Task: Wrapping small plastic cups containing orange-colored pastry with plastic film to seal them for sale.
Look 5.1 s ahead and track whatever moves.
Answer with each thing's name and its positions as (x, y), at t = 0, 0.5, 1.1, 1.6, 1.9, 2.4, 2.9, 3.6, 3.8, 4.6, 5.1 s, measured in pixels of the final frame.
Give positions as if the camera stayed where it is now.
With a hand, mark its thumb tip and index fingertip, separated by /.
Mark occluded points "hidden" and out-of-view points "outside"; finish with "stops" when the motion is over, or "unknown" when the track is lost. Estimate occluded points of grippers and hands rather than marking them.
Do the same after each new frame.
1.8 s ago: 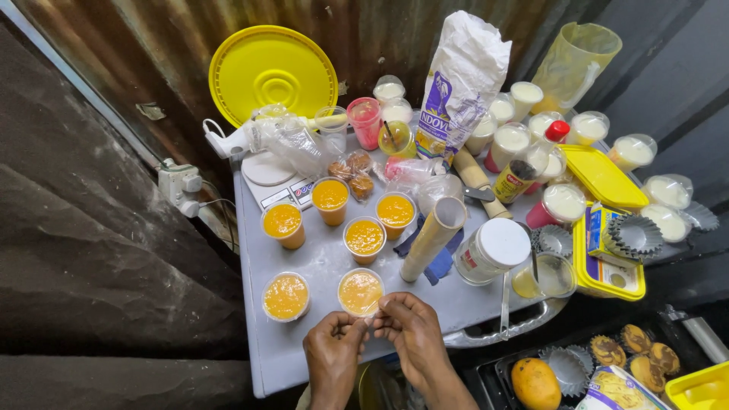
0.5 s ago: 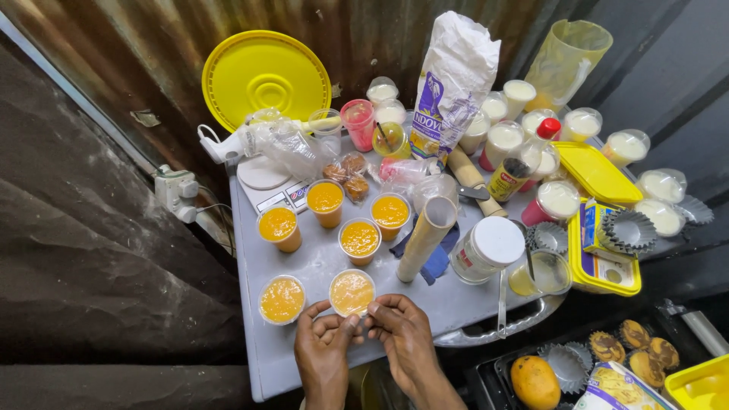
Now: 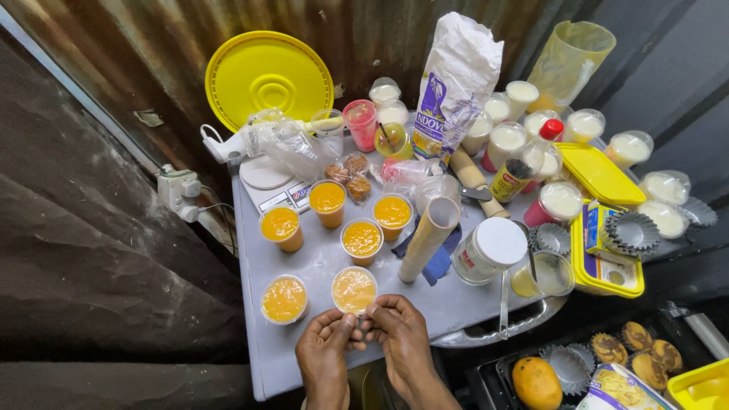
left hand: (351, 315)/(344, 312) (359, 316)/(357, 316) (344, 311)/(341, 306) (342, 307)/(345, 306) (340, 307)/(337, 302) (345, 308)/(349, 311) (349, 308)/(337, 298) (344, 306)/(336, 289) (341, 304)/(342, 297) (347, 304)/(339, 289) (346, 303)/(341, 286)
right hand: (369, 306)/(374, 305) (366, 310)/(371, 311) (372, 299)/(377, 299) (371, 302)/(377, 290) (368, 308)/(378, 297) (363, 310)/(374, 313) (380, 290)/(388, 287) (380, 301)/(382, 297) (378, 306)/(380, 309) (384, 288)/(385, 280) (383, 288)/(384, 291)

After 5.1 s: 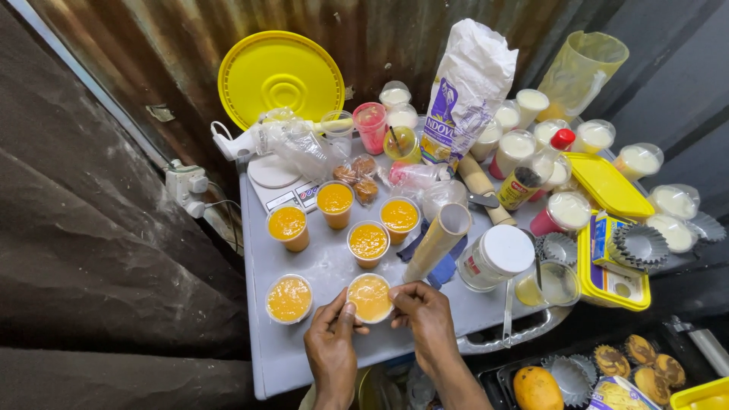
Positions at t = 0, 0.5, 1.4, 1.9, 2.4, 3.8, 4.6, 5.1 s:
film-covered cup of orange pastry: (370, 298) (372, 301) (369, 299) (370, 299) (371, 297) (330, 286) (321, 283) (320, 286)
film-covered cup of orange pastry: (289, 300) (289, 300) (289, 300) (289, 300) (289, 300) (278, 297) (268, 296) (268, 296)
roll of plastic film: (436, 246) (436, 246) (436, 246) (436, 246) (436, 246) (436, 246) (436, 247) (465, 265)
left hand: (350, 305)/(346, 288) (351, 306)/(341, 285) (379, 322)/(347, 284) (377, 321)/(345, 286) (367, 333)/(343, 301) (274, 323)/(270, 261) (328, 292)/(316, 237) (413, 279)/(413, 268)
right hand: (388, 292)/(389, 295) (394, 291)/(396, 299) (389, 291)/(389, 288) (390, 290)/(394, 314) (369, 310)/(390, 281) (307, 311)/(323, 258) (409, 285)/(428, 290) (450, 291)/(436, 252)

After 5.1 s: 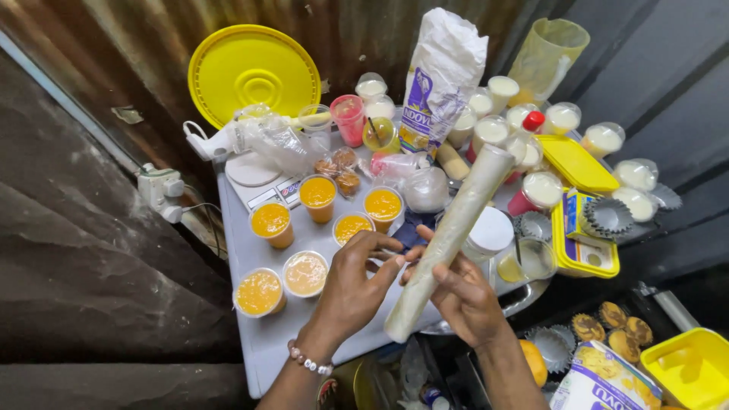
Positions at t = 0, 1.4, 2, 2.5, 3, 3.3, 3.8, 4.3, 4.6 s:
roll of plastic film: (449, 241) (532, 257) (541, 254) (544, 255) (539, 256) (539, 257) (530, 253) (532, 263) (531, 268)
left hand: (400, 260)/(399, 250) (461, 339)/(461, 342) (475, 330)/(470, 329) (475, 331)/(471, 327) (467, 328)/(465, 327) (466, 331)/(461, 327) (452, 326)/(449, 329) (458, 319)/(457, 323) (481, 343)/(478, 338)
right hand: (436, 269)/(420, 234) (500, 275)/(498, 247) (503, 274)/(509, 243) (502, 275)/(509, 245) (496, 278)/(507, 250) (496, 280)/(510, 246) (486, 283)/(498, 253) (498, 279)/(500, 248) (511, 277)/(501, 245)

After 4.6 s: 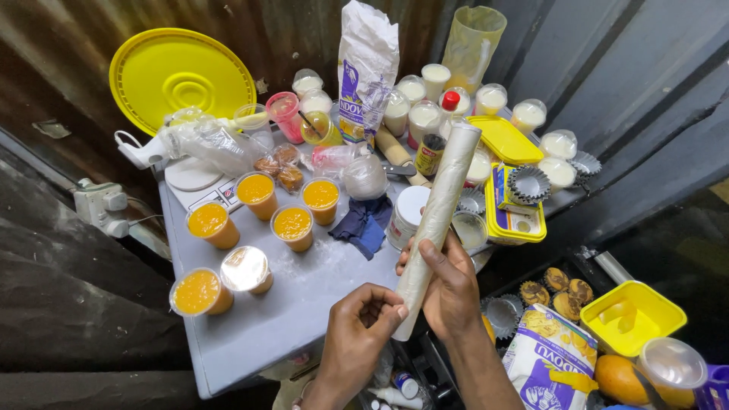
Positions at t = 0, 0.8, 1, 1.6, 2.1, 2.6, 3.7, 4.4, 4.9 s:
roll of plastic film: (434, 230) (421, 260) (420, 264) (396, 292) (390, 293) (380, 291) (391, 300) stops
left hand: (406, 310)/(404, 305) (391, 255)/(395, 257) (382, 237)/(378, 228) (351, 251)/(350, 243) (358, 258)/(359, 261) (337, 256)/(332, 257) (352, 245)/(340, 218) (333, 237)/(325, 241) (321, 234)/(331, 229)
right hand: (424, 244)/(421, 217) (434, 253)/(404, 246) (434, 255)/(401, 251) (406, 292)/(374, 275) (398, 287)/(371, 282) (379, 281)/(366, 286) (395, 272)/(364, 285) (386, 273)/(372, 281) (365, 285)/(373, 266)

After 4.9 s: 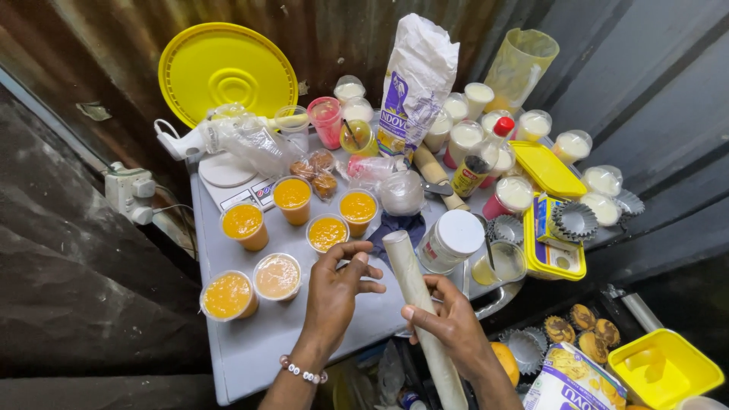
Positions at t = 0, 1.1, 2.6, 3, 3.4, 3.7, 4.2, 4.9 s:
plastic cup of orange pastry: (328, 235) (371, 277) stops
roll of plastic film: (426, 325) (450, 326) (403, 323) (405, 320) (407, 322) stops
left hand: (363, 252)/(373, 247) (377, 298)/(368, 246) (356, 269)/(367, 274) (339, 260)/(352, 267) stops
right hand: (403, 309)/(409, 289) (432, 302)/(426, 301) (384, 301)/(378, 302) (384, 287)/(384, 294) (395, 275)/(393, 295) (395, 274)/(400, 295) (393, 270)/(394, 285) (401, 262)/(390, 283)

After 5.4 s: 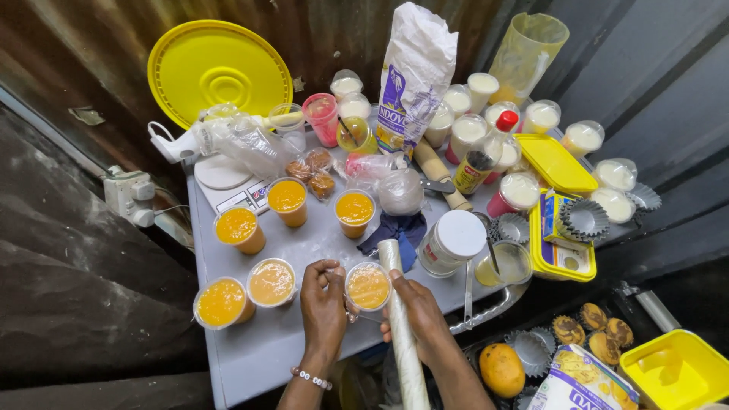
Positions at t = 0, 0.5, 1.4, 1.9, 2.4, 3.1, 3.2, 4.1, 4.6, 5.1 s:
roll of plastic film: (402, 328) (398, 328) (395, 329) (399, 332) (398, 336) (399, 339) (399, 340) stops
left hand: (338, 267)/(340, 262) (339, 274)/(349, 278) (348, 295)/(351, 295) (385, 318)/(386, 318) (378, 319)/(376, 319) (375, 321)/(372, 319) (375, 321)/(372, 320) (382, 319)/(382, 320) (380, 317)/(373, 319) (367, 316)/(365, 315)
right hand: (391, 270)/(383, 290) (392, 270)/(385, 292) (390, 271)/(382, 289) (390, 283)/(383, 297) (385, 313)/(379, 308) (390, 313)/(385, 310) (391, 312)/(386, 308) (390, 314)/(384, 313) stops

